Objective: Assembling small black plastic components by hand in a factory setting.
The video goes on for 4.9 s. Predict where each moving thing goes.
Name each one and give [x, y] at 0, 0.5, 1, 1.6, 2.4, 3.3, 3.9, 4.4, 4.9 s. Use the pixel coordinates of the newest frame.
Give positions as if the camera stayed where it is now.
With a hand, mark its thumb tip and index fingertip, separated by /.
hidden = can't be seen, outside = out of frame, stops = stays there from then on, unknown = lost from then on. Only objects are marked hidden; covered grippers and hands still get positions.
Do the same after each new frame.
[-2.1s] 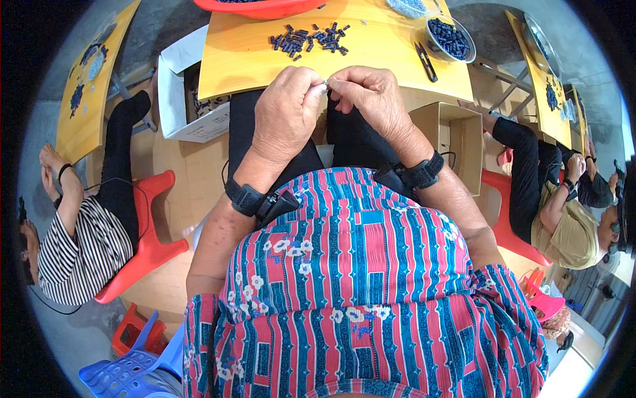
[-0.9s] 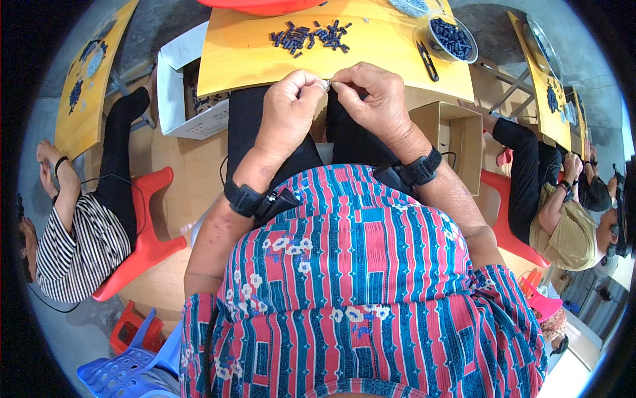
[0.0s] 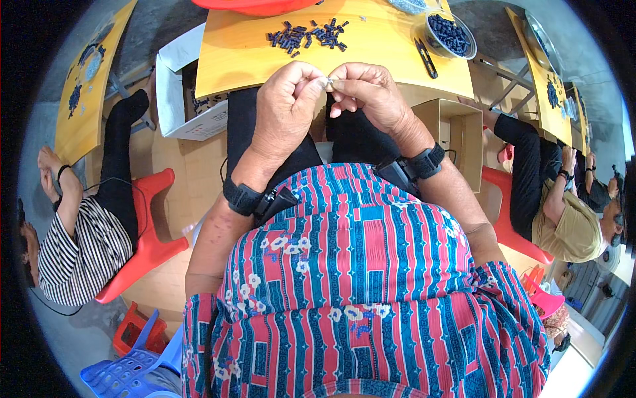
right hand: [335, 82]/[328, 89] [339, 85]/[331, 94] [340, 83]/[330, 92] [343, 82]/[332, 94] [339, 85]/[341, 80] [336, 82]/[336, 78] [334, 85]/[336, 81] [334, 88]/[335, 91] [335, 83]/[334, 85]

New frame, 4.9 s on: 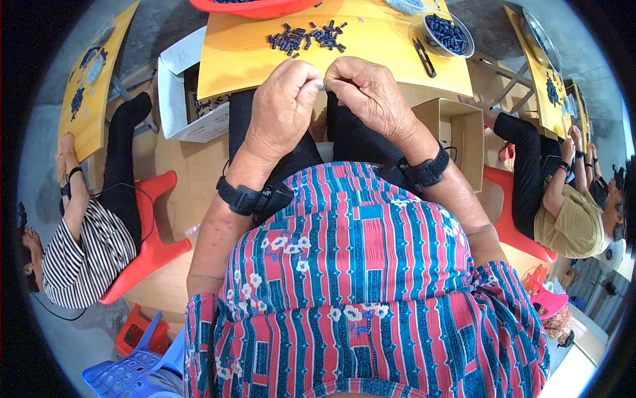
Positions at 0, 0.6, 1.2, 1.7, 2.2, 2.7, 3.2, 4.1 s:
small metal spring: [323, 85] [324, 81] [327, 77] [322, 66] [328, 67] [323, 63] [320, 63] [326, 62]
left hand: [317, 82]/[314, 80] [315, 72]/[316, 74] [320, 78]/[316, 74] [315, 64]/[312, 70] [322, 69]/[316, 70] [317, 66]/[314, 72] stops
right hand: [333, 85]/[332, 86] [332, 80]/[331, 92] [335, 74]/[332, 84] [332, 63]/[331, 71] [335, 64]/[334, 69] [335, 63]/[333, 60] stops

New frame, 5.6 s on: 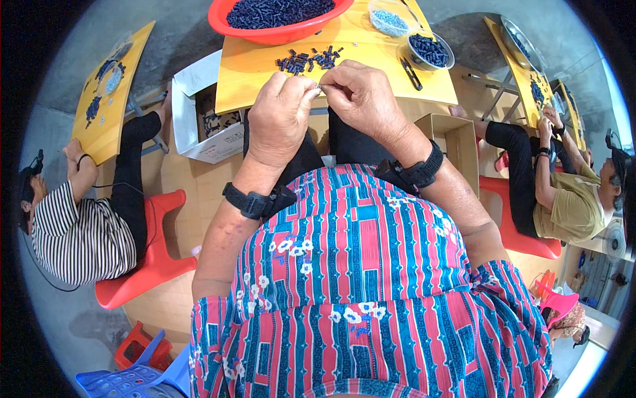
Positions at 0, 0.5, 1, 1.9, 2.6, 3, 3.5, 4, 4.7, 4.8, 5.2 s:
small metal spring: [320, 89] [321, 93] [322, 90] [325, 92] [327, 95] [324, 95] [319, 88] [318, 88] [322, 91] [320, 91] [334, 89]
left hand: [315, 92]/[310, 86] [316, 92]/[311, 93] [314, 88]/[316, 101] [317, 92]/[319, 83] [321, 99]/[323, 90] [321, 95]/[315, 92] [312, 86]/[308, 93] [312, 84]/[312, 94] [308, 82]/[313, 102] [307, 81]/[312, 102] [303, 91]/[307, 108]
right hand: [330, 87]/[327, 84] [333, 91]/[328, 87] [333, 90]/[328, 85] [333, 90]/[331, 88] [331, 98]/[326, 100] [329, 94]/[328, 91] [331, 89]/[327, 87] [330, 88]/[329, 87] [333, 93]/[329, 90] [332, 94]/[329, 90] [338, 88]/[339, 91]

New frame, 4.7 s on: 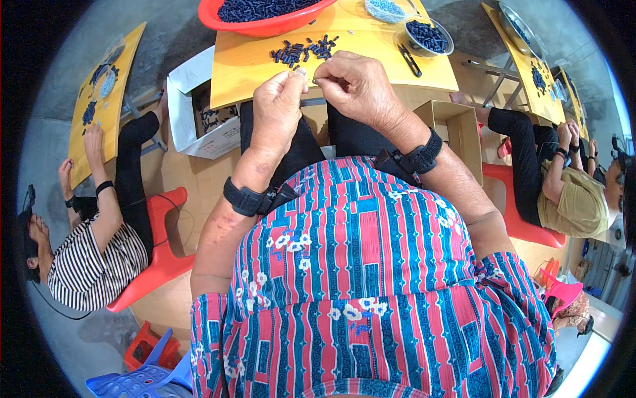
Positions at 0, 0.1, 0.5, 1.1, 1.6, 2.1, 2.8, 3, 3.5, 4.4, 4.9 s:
small metal spring: [314, 82] [313, 82] [326, 79] hidden hidden hidden [336, 100] [333, 104] [334, 103] [333, 118] [326, 134]
left hand: [300, 72]/[305, 93] [298, 72]/[305, 93] [295, 83]/[300, 99] [338, 119]/[335, 131] [340, 117]/[344, 128] [334, 122]/[338, 133] [324, 95]/[334, 107] [324, 98]/[333, 109] [310, 95]/[327, 105] [331, 130]/[323, 96] [336, 143]/[332, 98]
right hand: [325, 83]/[321, 80] [325, 84]/[321, 80] [331, 77]/[332, 81] [425, 64]/[421, 61] [433, 65]/[431, 62] [432, 73]/[431, 71] [342, 110]/[336, 99] [337, 107]/[333, 99] [340, 102]/[335, 99] [339, 111]/[331, 110] [331, 130]/[327, 130]

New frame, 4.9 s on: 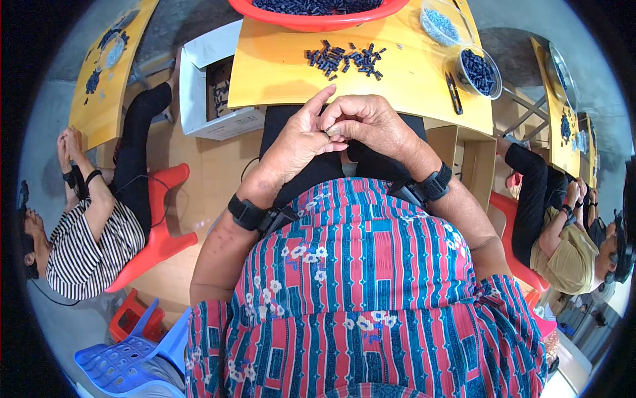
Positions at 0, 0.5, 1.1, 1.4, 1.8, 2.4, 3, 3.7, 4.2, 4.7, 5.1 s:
small metal spring: [326, 132] [328, 127] [336, 105] [335, 105] [334, 106] [334, 108] [333, 108] hidden hidden hidden hidden
black plastic sleeve: [320, 127] [324, 128] [325, 113] [327, 108] [329, 107] [329, 108] [329, 109] [325, 99] [323, 111] [324, 116] [322, 116]
left hand: [334, 140]/[335, 91] [333, 128]/[342, 117] [326, 115]/[333, 115] [323, 110]/[332, 112] [324, 109]/[335, 112] [323, 110]/[334, 113] [324, 109]/[334, 115] [319, 105]/[331, 103] [320, 115]/[330, 114] [322, 120]/[327, 119] [321, 122]/[327, 120]
right hand: [332, 129]/[327, 129] [335, 125]/[330, 123] [342, 106]/[335, 104] [342, 105]/[337, 103] [340, 104]/[335, 102] [341, 107]/[336, 104] [340, 107]/[336, 105] [339, 109]/[331, 97] [335, 117]/[330, 109] [345, 98]/[340, 91] [342, 84]/[337, 78]

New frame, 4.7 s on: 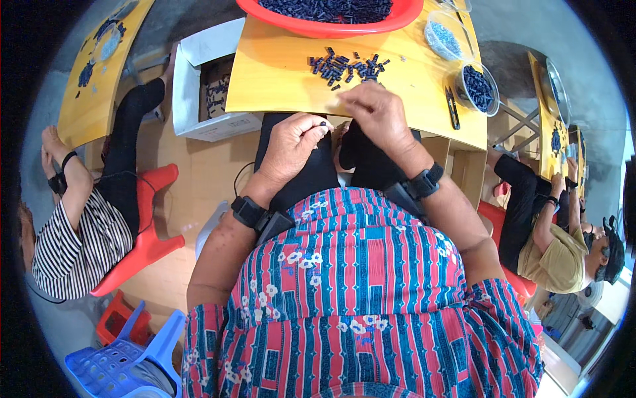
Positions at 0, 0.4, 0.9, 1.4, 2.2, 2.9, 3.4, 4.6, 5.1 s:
small black plastic insert: [336, 88] [333, 88] hidden hidden [337, 118] [335, 119] [334, 117] [330, 120] hidden
right hand: [347, 107]/[342, 100] [343, 93]/[339, 86] [352, 107]/[350, 103] [353, 106]/[351, 101] [342, 116]/[342, 106] [340, 115]/[341, 104] [339, 112]/[335, 105] [335, 118]/[331, 112] [333, 117]/[326, 113]

